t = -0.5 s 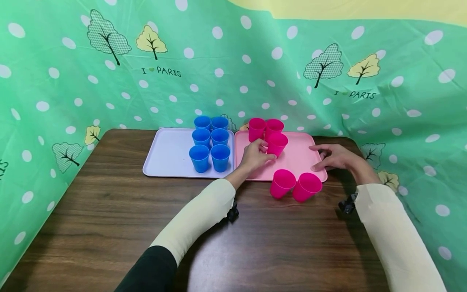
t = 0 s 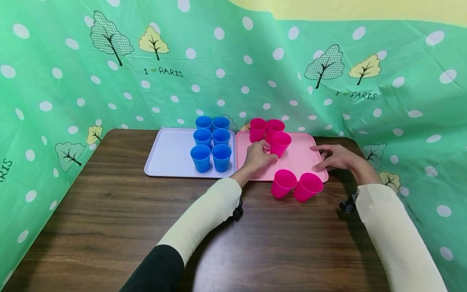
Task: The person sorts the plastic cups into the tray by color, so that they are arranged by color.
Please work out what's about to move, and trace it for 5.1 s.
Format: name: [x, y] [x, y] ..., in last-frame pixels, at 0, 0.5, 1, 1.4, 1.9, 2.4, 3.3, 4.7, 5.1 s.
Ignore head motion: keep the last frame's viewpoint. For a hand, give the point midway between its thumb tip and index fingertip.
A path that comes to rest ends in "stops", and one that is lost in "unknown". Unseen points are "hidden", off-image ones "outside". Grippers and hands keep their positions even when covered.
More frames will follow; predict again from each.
pink plastic cup: [284, 183] [284, 183] [284, 183] [284, 183] [284, 183] [284, 183] [281, 173] [260, 148] [262, 145]
left hand: [281, 153] [281, 152] [279, 151] [283, 156] [289, 162] [292, 177] [288, 170] [266, 152] [267, 150]

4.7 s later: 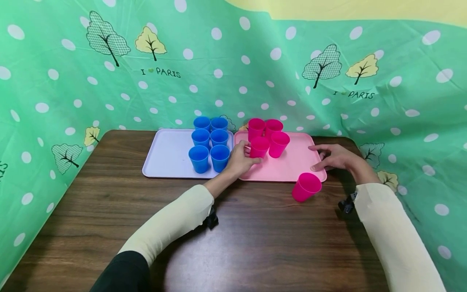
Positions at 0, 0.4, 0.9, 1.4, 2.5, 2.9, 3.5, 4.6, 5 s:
pink plastic cup: [306, 187] [306, 187] [306, 187] [306, 187] [306, 187] [306, 187] [306, 187] [290, 163] [279, 161]
left hand: [264, 152] [265, 150] [264, 148] [265, 147] [289, 166] [305, 179] [312, 188] [297, 163] [286, 160]

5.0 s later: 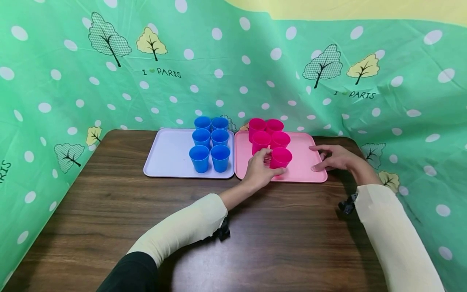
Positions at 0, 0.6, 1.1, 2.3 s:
left hand: [287, 160] [279, 160] [277, 161] [269, 169]

